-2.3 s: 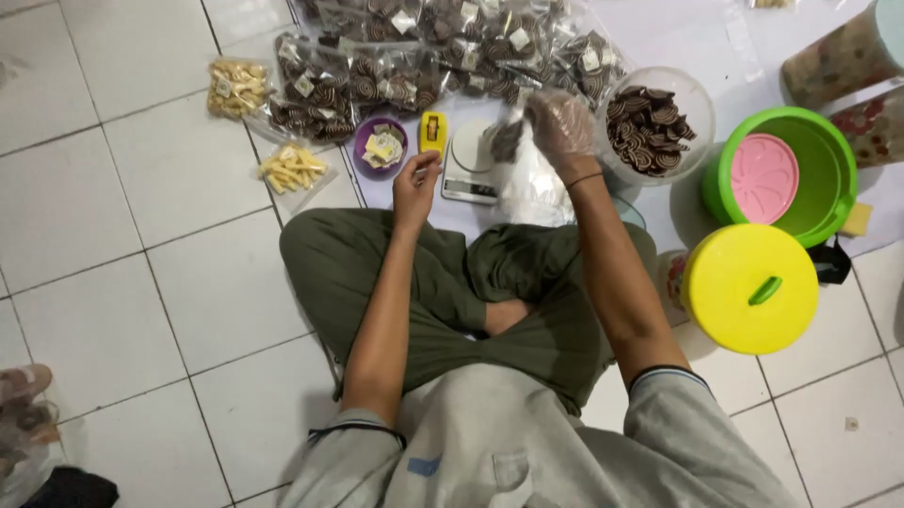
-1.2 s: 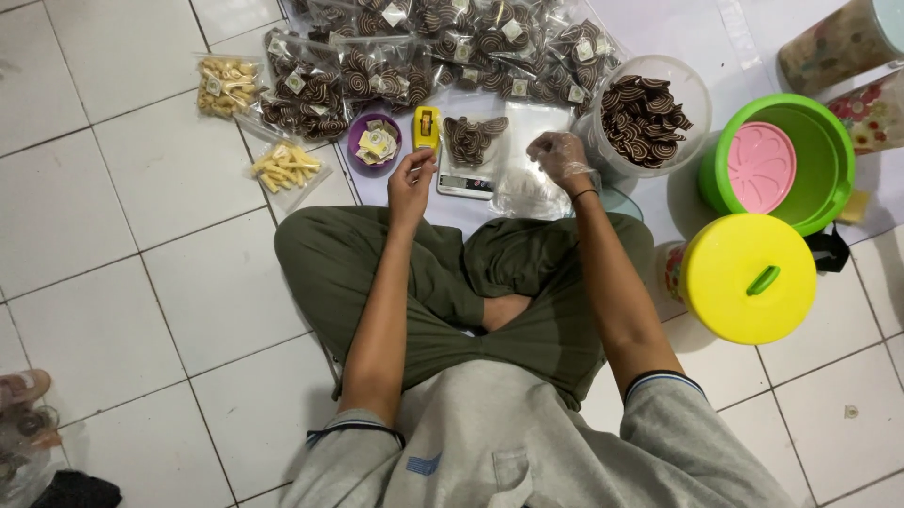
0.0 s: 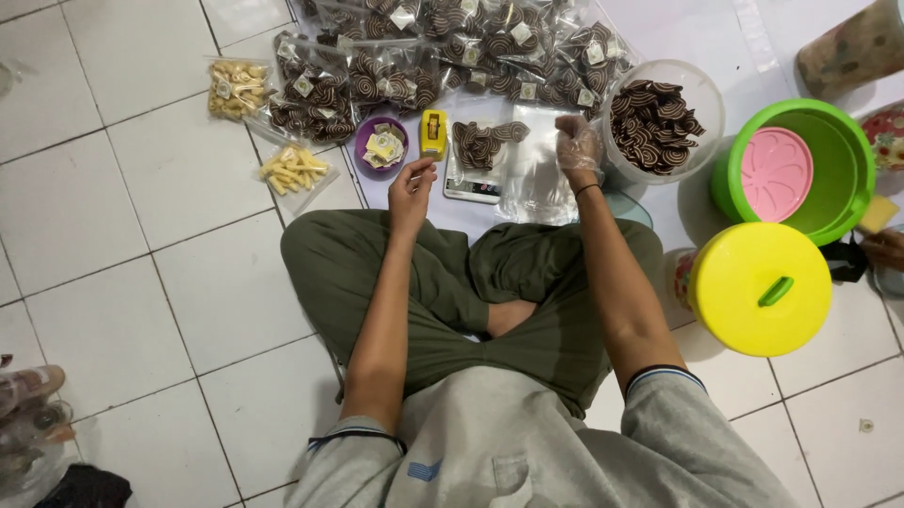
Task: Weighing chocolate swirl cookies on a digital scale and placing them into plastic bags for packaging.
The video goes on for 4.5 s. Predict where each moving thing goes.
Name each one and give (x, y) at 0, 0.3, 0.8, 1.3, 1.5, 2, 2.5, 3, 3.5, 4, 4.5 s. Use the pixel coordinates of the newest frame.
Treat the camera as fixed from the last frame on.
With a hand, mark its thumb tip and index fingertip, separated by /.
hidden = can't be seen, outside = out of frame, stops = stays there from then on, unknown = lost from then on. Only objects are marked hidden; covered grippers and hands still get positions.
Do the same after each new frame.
left hand: (431, 171)/(431, 159) (431, 172)/(433, 161) (435, 173)/(436, 162) (435, 177)/(436, 166) (436, 177)/(436, 166) (436, 177)/(438, 166) (446, 178)/(446, 166) (442, 178)/(445, 167) (446, 185)/(446, 173) (434, 183)/(436, 166) (524, 165)/(528, 143)
right hand: (560, 133)/(554, 124) (537, 143)/(558, 131) (517, 114)/(516, 101) (525, 118)/(528, 106) (536, 141)/(539, 132) (566, 143)/(545, 159) (550, 145)/(568, 135) (624, 139)/(632, 120) (618, 135)/(619, 119) (587, 153)/(586, 141) (635, 129)/(634, 120)

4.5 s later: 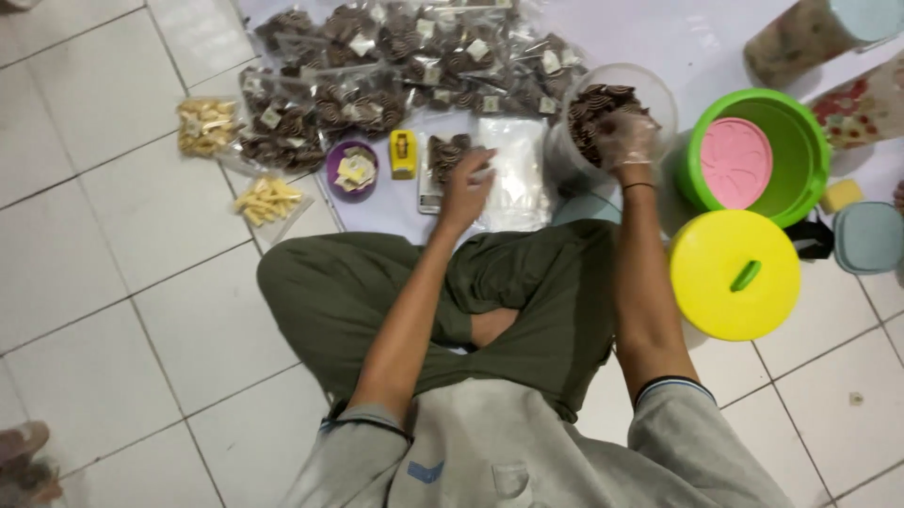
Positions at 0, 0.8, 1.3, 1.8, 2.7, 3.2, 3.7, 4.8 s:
chocolate swirl cookie piece: hidden hidden (513, 140) (517, 153) (536, 163) (522, 169) hidden hidden
left hand: (495, 174)/(497, 152) (500, 179)/(506, 155) (399, 193)/(395, 175) (396, 196)/(394, 179) (401, 196)/(403, 180) (397, 197)/(400, 182) (400, 200)/(401, 184) (407, 202)/(409, 187)
right hand: (603, 130)/(601, 121) (603, 134)/(603, 125) (515, 140)/(519, 144) (519, 149)/(525, 147) (532, 162)/(530, 158) (520, 180)/(518, 169) (477, 143)/(475, 143) (506, 162)/(499, 141)

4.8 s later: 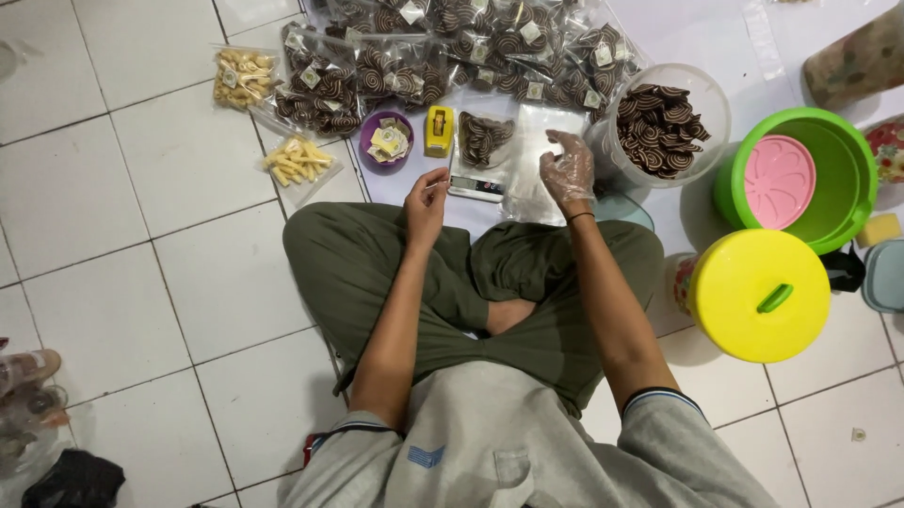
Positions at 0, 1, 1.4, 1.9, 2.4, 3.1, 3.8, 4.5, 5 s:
left hand: (444, 185)/(448, 171) (440, 185)/(442, 168) (450, 185)/(449, 165) (478, 163)/(473, 137) (480, 162)/(478, 139) (486, 165)/(486, 145) (450, 169)/(451, 146) (421, 174)/(426, 155) (455, 182)/(461, 167)
right hand: (550, 156)/(545, 133) (570, 141)/(562, 129) (543, 147)/(538, 140) (514, 138)/(507, 129) (511, 140)/(512, 136) (509, 143)/(508, 136) (623, 138)/(618, 135) (638, 152)/(638, 141) (555, 193)/(557, 179)

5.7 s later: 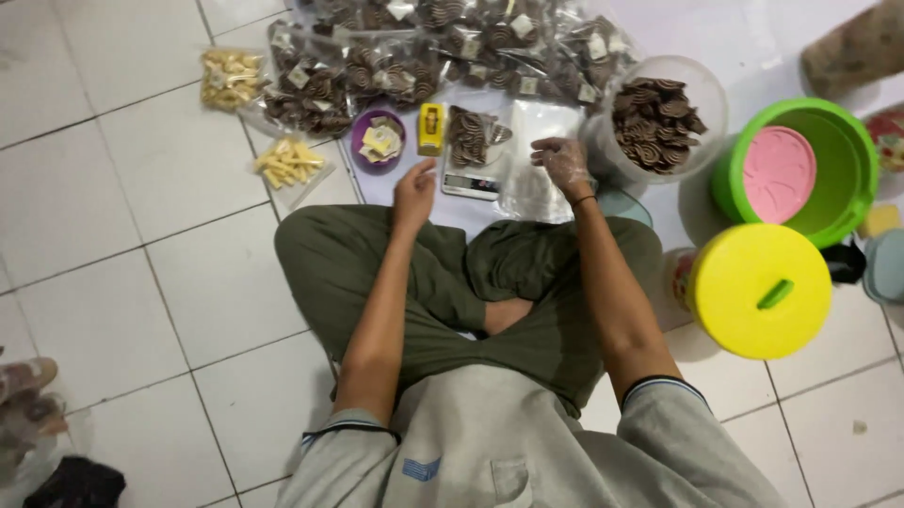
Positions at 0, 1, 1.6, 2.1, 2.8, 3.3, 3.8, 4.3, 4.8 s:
clear plastic bag of chocolate swirl cookies: (476, 135) (471, 140) (471, 141) (471, 141) (471, 141) (471, 141) (499, 131) (496, 144) (484, 170)
small paper label: hidden hidden hidden hidden hidden hidden hidden (384, 128) (476, 123)
left hand: (430, 181)/(432, 161) (456, 185)/(456, 166) (450, 191)/(451, 170) (421, 177)/(424, 156) (421, 174)/(425, 156) (369, 140)/(370, 128) (382, 151)/(386, 132) (392, 139)/(378, 116) (491, 136)/(481, 106)
right hand: (547, 152)/(532, 142) (479, 110)/(481, 109) (519, 131)/(527, 126) (554, 130)/(569, 116) (536, 152)/(563, 129) (527, 126)/(529, 125) (522, 105)/(521, 100) (513, 125)/(506, 123) (507, 143)/(503, 152)

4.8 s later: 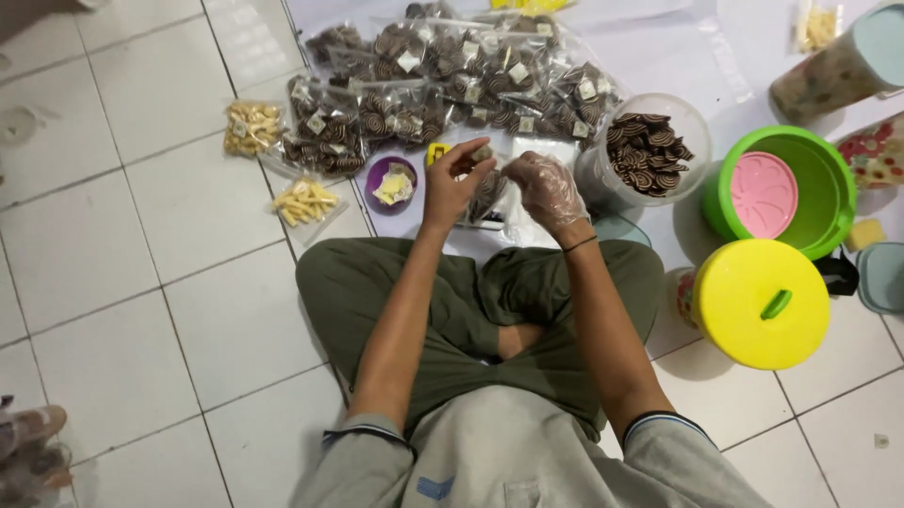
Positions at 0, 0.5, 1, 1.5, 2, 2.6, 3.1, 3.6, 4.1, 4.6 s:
clear plastic bag of chocolate swirl cookies: (489, 195) (532, 207) (512, 210) (546, 187) (529, 201) (533, 189) (517, 187) (516, 182) (517, 179) (527, 185)
small paper label: (482, 152) (516, 181) hidden hidden hidden hidden hidden hidden (525, 185) hidden
left hand: (495, 164)/(486, 138) (525, 193)/(516, 186) (545, 157)/(536, 160) (518, 164)/(511, 165) (486, 185)/(493, 180) (498, 205)/(497, 202) (492, 197)/(495, 193) (506, 202)/(511, 189) (522, 190)/(517, 176) (512, 159)/(511, 182)
right hand: (510, 169)/(507, 178) (543, 171)/(543, 177) (560, 190)/(573, 181) (569, 167)/(551, 163) (547, 191)/(545, 169) (571, 166)/(537, 172) (551, 168)/(528, 148) (561, 157)/(519, 149) (563, 162)/(518, 152) (564, 165)/(532, 158)

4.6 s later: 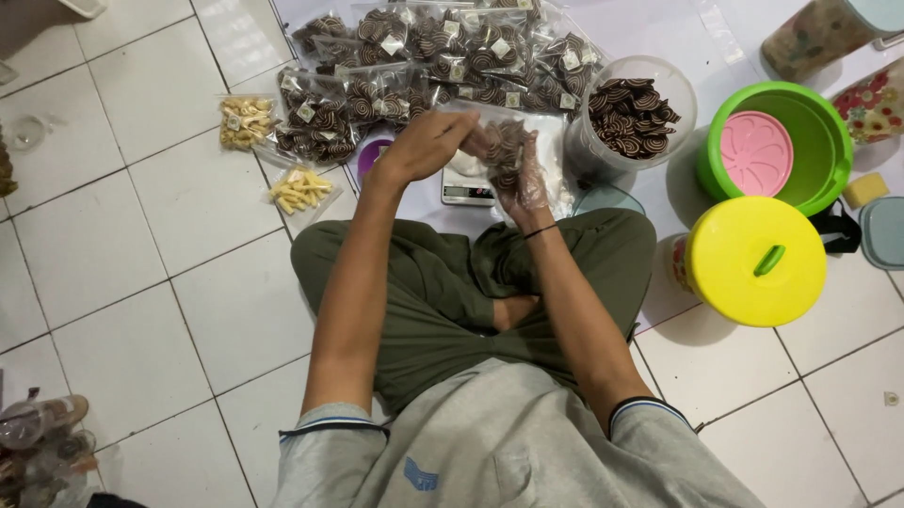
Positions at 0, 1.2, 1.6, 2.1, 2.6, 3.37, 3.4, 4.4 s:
clear plastic bag of chocolate swirl cookies: (501, 152) (487, 172) (482, 176) (485, 179) (481, 190) (484, 198) (487, 198) (486, 184)
left hand: (477, 122)/(481, 148) (485, 150)/(489, 139) (465, 140)/(469, 144) (463, 139)/(469, 140) (456, 140)/(460, 141) (459, 153)/(461, 157) (459, 153)/(460, 158) (451, 154)/(463, 154)
right hand: (537, 130)/(507, 128) (493, 150)/(498, 104) (509, 131)/(507, 112) (496, 133)/(503, 125) (513, 143)/(508, 147) (519, 151)/(510, 146) (519, 151)/(510, 145) (526, 152)/(512, 149)

